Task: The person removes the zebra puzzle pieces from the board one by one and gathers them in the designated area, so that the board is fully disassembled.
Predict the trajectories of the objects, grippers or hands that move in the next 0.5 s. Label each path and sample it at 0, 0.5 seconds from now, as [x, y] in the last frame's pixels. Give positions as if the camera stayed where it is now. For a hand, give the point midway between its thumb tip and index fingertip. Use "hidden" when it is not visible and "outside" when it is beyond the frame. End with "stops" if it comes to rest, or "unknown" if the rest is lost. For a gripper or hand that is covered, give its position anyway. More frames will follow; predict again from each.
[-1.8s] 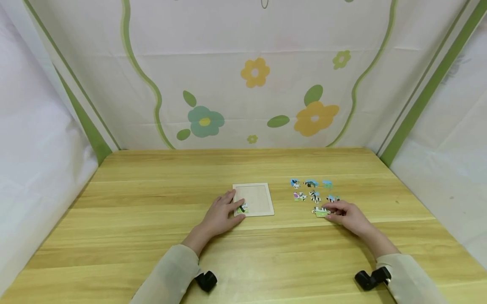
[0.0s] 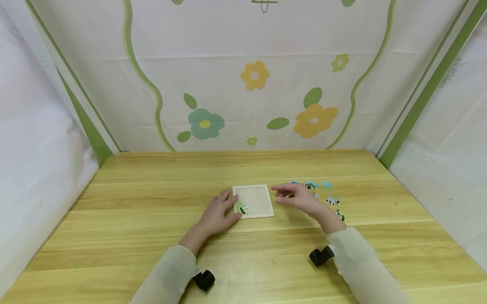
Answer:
right hand: [274, 196] [251, 205]

